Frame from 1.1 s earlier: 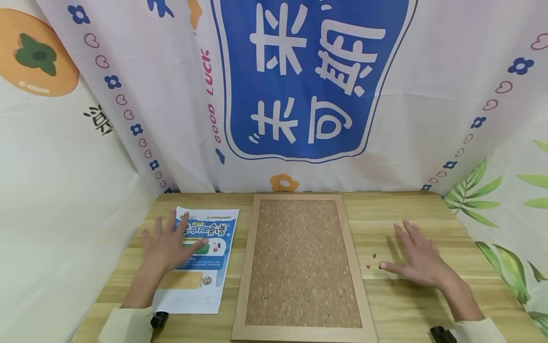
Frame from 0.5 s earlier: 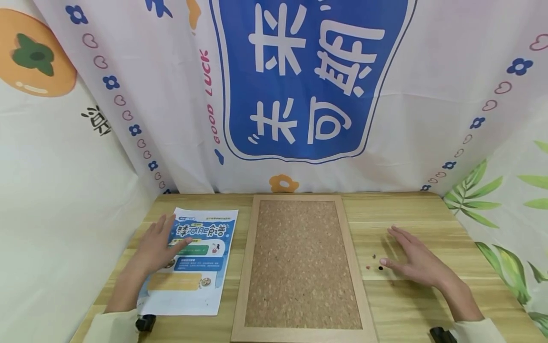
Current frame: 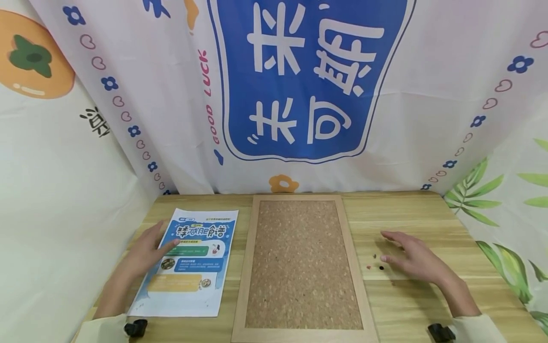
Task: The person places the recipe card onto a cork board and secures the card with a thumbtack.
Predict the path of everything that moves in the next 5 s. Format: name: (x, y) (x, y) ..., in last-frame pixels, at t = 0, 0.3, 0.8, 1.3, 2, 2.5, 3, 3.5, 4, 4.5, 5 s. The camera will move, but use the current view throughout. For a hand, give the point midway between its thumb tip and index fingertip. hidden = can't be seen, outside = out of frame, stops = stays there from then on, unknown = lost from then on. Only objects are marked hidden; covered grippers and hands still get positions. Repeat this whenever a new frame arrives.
blue and white recipe card: (189, 260) (189, 260) (189, 260) (189, 260) (190, 261) (191, 262) (193, 263) (197, 261) (197, 253) (191, 240) (208, 236)
purple thumbtack: (375, 256) (375, 256) (375, 256) (375, 256) (375, 256) (375, 256) (374, 257) (374, 256) (373, 250) (375, 248) (371, 245)
left hand: (165, 230) (160, 231) (155, 234) (154, 236) (152, 242) (156, 243) (157, 246) (161, 245) (159, 238) (149, 229) (168, 225)
right hand: (373, 243) (369, 243) (369, 248) (368, 248) (367, 251) (365, 255) (364, 258) (365, 257) (364, 252) (364, 248) (362, 244)

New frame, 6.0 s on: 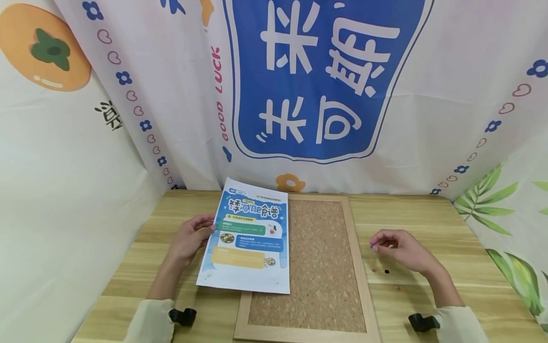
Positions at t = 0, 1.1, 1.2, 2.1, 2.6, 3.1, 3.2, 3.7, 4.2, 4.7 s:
blue and white recipe card: (249, 235) (284, 247) (287, 249) (304, 252) (310, 253) stops
purple thumbtack: (374, 248) (363, 245) (361, 245) (357, 242) (351, 240) (344, 238) (341, 238) (330, 233) (318, 228) (312, 224)
left hand: (209, 220) (244, 231) (247, 232) (265, 236) (268, 238) (268, 237) (268, 237) stops
right hand: (364, 245) (353, 244) (352, 244) (348, 241) (341, 240) (335, 238) (332, 237) (320, 232) (308, 227) (303, 221)

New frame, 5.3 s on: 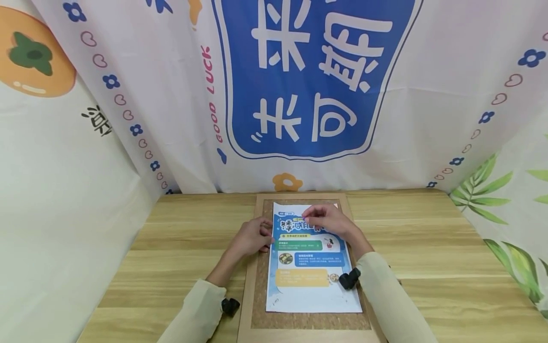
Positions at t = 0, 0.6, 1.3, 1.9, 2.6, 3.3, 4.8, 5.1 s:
purple thumbtack: (306, 219) (302, 217) (296, 212) (292, 209) (289, 209) (287, 208) stops
right hand: (296, 217) (293, 215) (286, 210) (283, 209) (279, 208) stops

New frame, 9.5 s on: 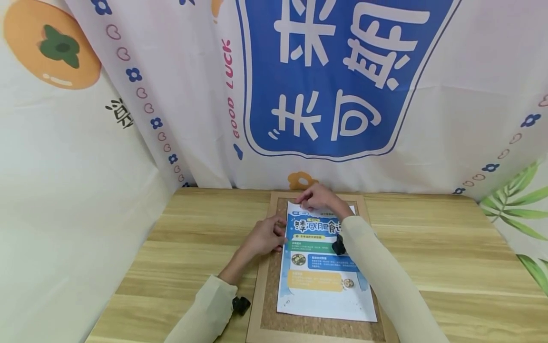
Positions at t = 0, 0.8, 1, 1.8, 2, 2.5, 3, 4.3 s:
right hand: (291, 204) (292, 204) (292, 204) (324, 217) (335, 221) (368, 231) (387, 248) (396, 276)

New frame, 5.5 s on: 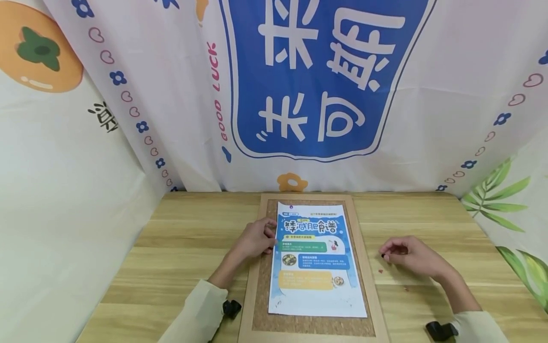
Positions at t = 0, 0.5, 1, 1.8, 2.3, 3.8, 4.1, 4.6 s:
black thumbtack: (383, 255) (373, 247) (364, 235) (349, 219) (343, 214) (333, 210) (330, 210) (327, 210)
right hand: (374, 256) (365, 247) (356, 235) (342, 219) (336, 213) (326, 210) (322, 210) (319, 209)

